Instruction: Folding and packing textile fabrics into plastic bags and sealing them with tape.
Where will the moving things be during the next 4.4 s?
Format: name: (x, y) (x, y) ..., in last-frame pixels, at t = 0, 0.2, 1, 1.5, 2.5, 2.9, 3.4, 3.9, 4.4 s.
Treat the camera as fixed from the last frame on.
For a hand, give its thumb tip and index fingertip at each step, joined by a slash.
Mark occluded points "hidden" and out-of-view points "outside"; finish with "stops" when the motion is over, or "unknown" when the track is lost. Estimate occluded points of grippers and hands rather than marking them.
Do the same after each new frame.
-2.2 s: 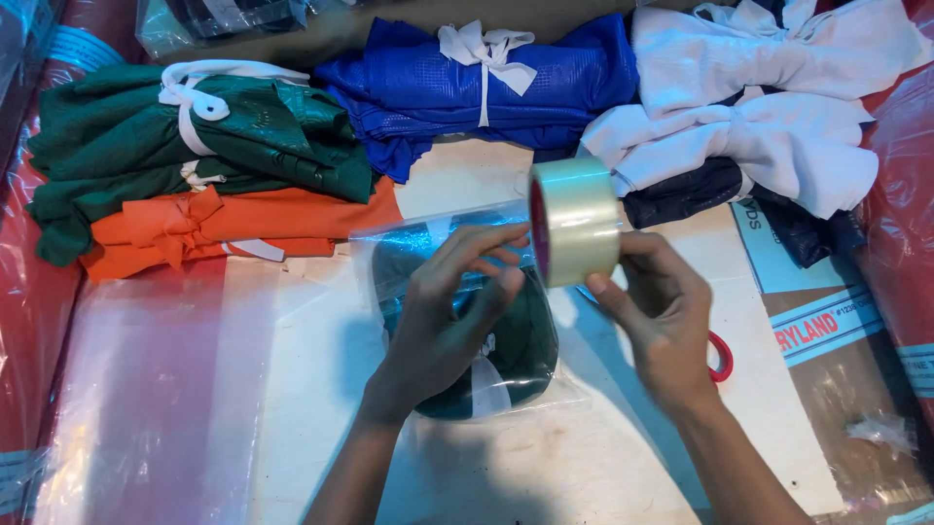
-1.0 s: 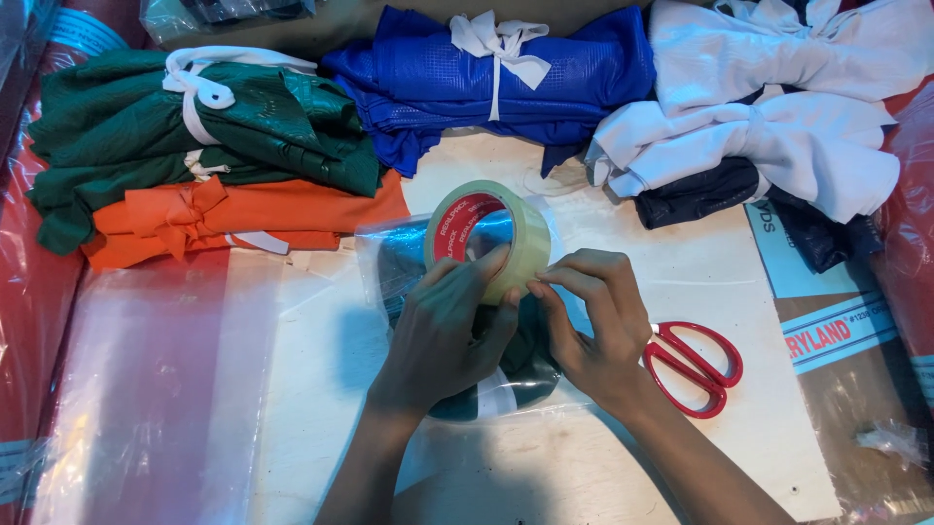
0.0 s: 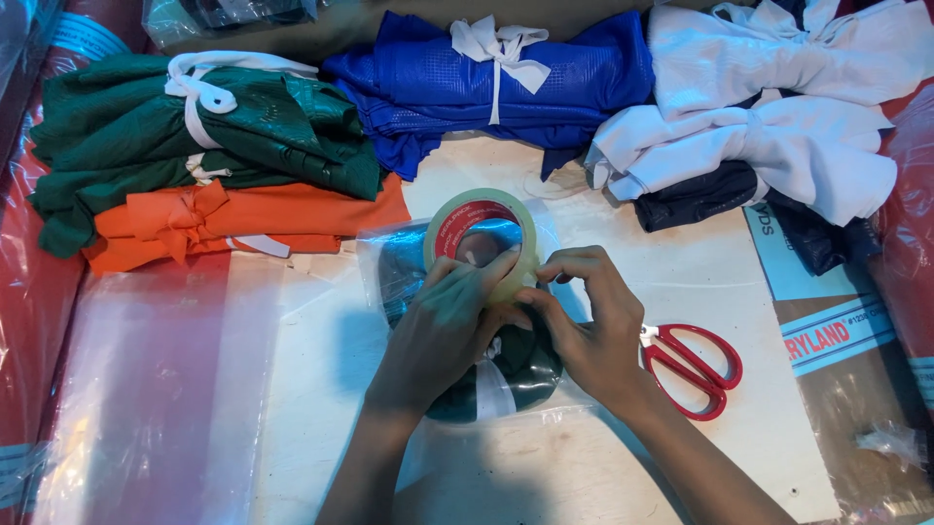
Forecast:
clear packing tape roll: (482, 245) (481, 244) (479, 242) (480, 244) (473, 250) (458, 239) (475, 244) stops
left hand: (524, 308)/(520, 254) (524, 306)/(520, 254) (523, 304)/(514, 248) (529, 307)/(521, 252) (520, 294)/(518, 262) (501, 278)/(489, 236) (516, 304)/(506, 258) (517, 301)/(519, 259) (519, 301)/(509, 261)
right hand: (523, 288)/(543, 273) (521, 286)/(533, 283) (529, 277)/(545, 264) (531, 280)/(532, 283) (517, 288)/(529, 289) (537, 276)/(542, 273) (521, 283)/(531, 277) (537, 277)/(540, 284) (515, 290)/(535, 271)

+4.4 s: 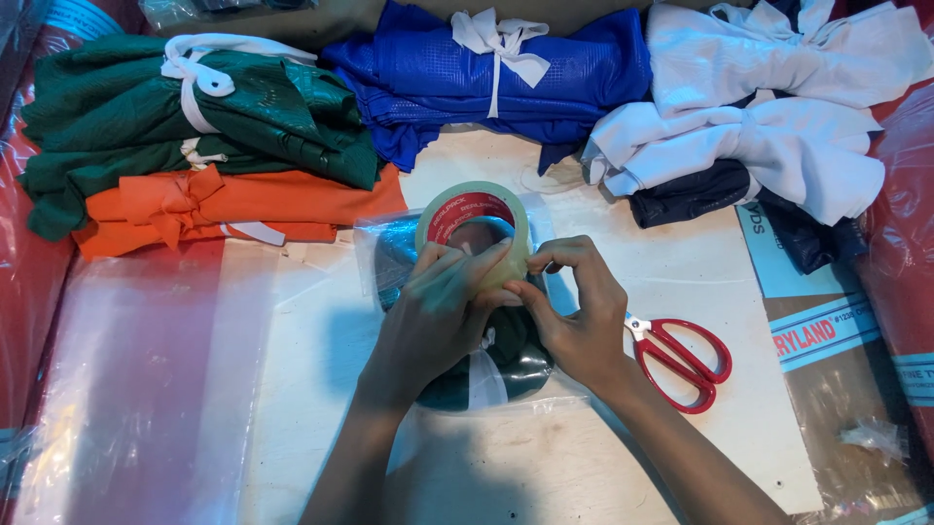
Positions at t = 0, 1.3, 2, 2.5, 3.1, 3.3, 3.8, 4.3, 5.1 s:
clear packing tape roll: (473, 238) (476, 244) (460, 235) (475, 241) (481, 250) (480, 252) (520, 325) (520, 338) (480, 305)
left hand: (515, 290)/(506, 251) (516, 293)/(519, 258) (493, 278)/(494, 246) (510, 298)/(511, 255) (511, 293)/(519, 262) (516, 292)/(517, 245) (549, 332)/(552, 296) (556, 350)/(556, 287) (489, 299)/(507, 238)
right hand: (511, 280)/(532, 262) (519, 279)/(528, 281) (562, 271)/(572, 273) (513, 281)/(528, 276) (540, 273)/(550, 278) (554, 257)/(562, 260) (547, 260)/(551, 257) (571, 279)/(570, 250) (659, 349)/(668, 334)

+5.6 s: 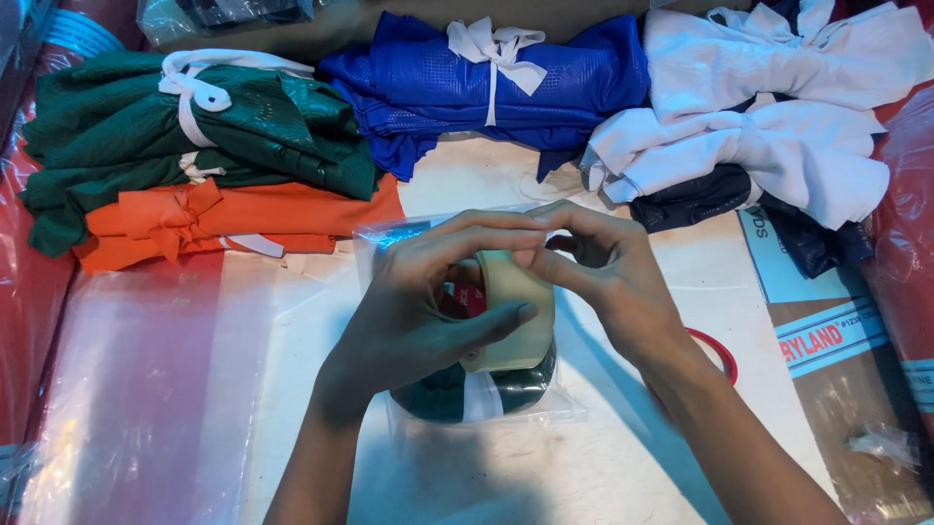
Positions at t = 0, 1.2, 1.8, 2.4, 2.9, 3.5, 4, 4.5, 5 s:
red-handled scissors: (698, 354) (698, 354) (698, 354) (698, 354) (656, 358) (741, 326) (632, 294) (605, 284) (610, 280)
left hand: (527, 310)/(539, 239) (522, 318)/(530, 271) (531, 332)/(541, 255) (523, 325)/(533, 244) (526, 330)/(536, 229) (525, 334)/(532, 228) stops
right hand: (516, 252)/(515, 245) (525, 219)/(530, 207) (523, 216)/(529, 222) (657, 334)/(660, 298) (669, 393)/(667, 325) (749, 391)/(740, 285) (623, 358)/(606, 256) (599, 349)/(593, 270) (613, 342)/(599, 267)

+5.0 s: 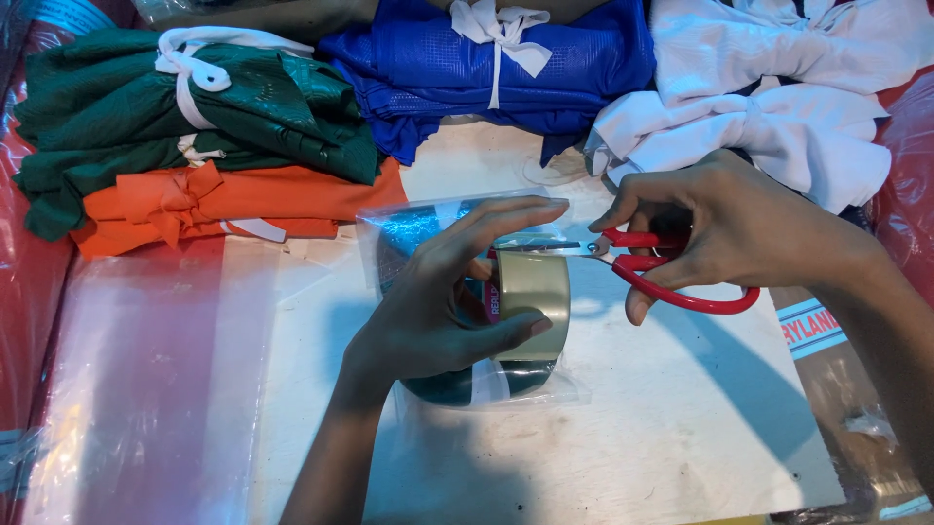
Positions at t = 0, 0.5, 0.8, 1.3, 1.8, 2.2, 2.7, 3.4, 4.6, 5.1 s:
clear packing tape roll: (528, 298) (527, 290) (544, 298) (581, 307) (727, 250) stops
red-handled scissors: (630, 258) (673, 255) (665, 320) (682, 338) stops
left hand: (545, 317)/(553, 209) (539, 310)/(530, 183) (537, 298)/(527, 176) (580, 312)/(555, 165) (515, 256)/(522, 195) (556, 290)/(593, 276) (507, 256)/(502, 231) (552, 180)/(532, 198) (551, 218)/(564, 223) (518, 266)/(548, 285)
right hand: (625, 323)/(612, 249) (658, 306)/(650, 238) (661, 337)/(664, 301) (570, 412)/(592, 330) (716, 293)/(714, 262) (592, 238)/(573, 255) (575, 215)/(599, 180) (547, 248)/(602, 194) (551, 267)/(615, 206) (639, 227)/(615, 236)

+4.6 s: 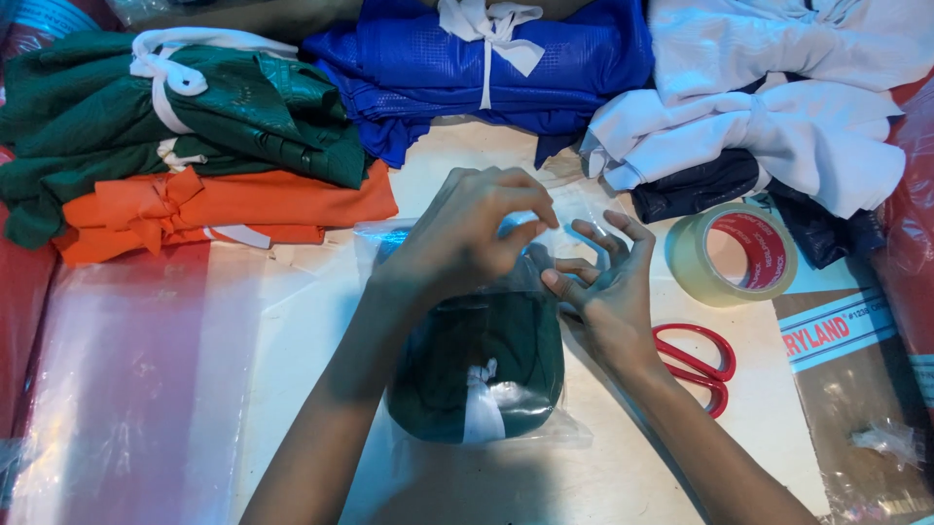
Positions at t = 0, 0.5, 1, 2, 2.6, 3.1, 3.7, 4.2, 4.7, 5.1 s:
plastic bag of dark green fabric: (471, 328) (473, 328) (474, 327) (472, 329) (474, 329) (471, 328) (472, 324) (505, 283) (456, 284) (492, 269)
left hand: (542, 227)/(555, 232) (508, 277)/(539, 296) (514, 255)/(543, 237) (524, 280)/(549, 240) (536, 300)/(536, 290) (527, 250)/(513, 203) (550, 203)/(514, 217) (536, 119)/(510, 120) (462, 277)/(412, 192) (406, 275)/(422, 248)
right hand: (544, 277)/(611, 212) (635, 236)/(610, 245) (554, 270)/(542, 286) (549, 277)/(552, 289) (547, 299)/(551, 294) (544, 277)/(573, 235) (525, 314)/(539, 240) (560, 303)/(581, 205) (585, 317)/(562, 258) (570, 268)/(603, 206)

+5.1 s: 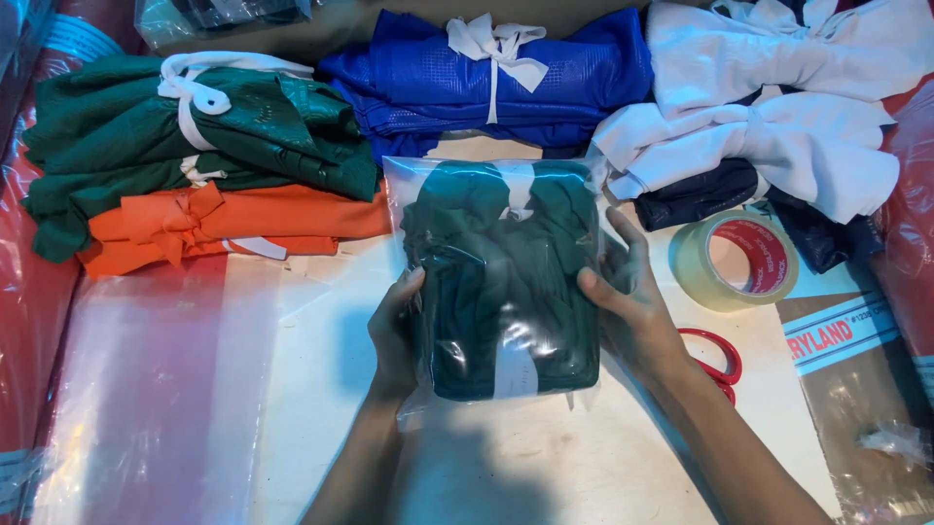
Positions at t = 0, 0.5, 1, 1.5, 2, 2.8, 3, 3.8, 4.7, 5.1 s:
red-handled scissors: (700, 362) (700, 362) (700, 362) (662, 362) (623, 264) (640, 246) stops
plastic bag of dark green fabric: (501, 277) (521, 269) (517, 262) (508, 272) (495, 258) (508, 258) (524, 250) (514, 235) (499, 235) (493, 233)
left hand: (417, 284)/(430, 258) (500, 289)/(474, 248) (497, 294)/(457, 230) (465, 296)/(442, 228) (461, 277)/(420, 230) (474, 278)/(441, 217) (486, 303)/(442, 224) (506, 340)/(469, 238) (502, 309)/(459, 228) (499, 310)/(452, 225)
right hand: (578, 275)/(607, 216) (580, 272)/(575, 219) (565, 303)/(564, 255) (674, 426)/(650, 372) (602, 307)/(591, 281) (570, 291)/(582, 210) (577, 269)/(591, 209) (542, 308)/(555, 249) (553, 288)/(551, 243) (545, 285)/(545, 245)

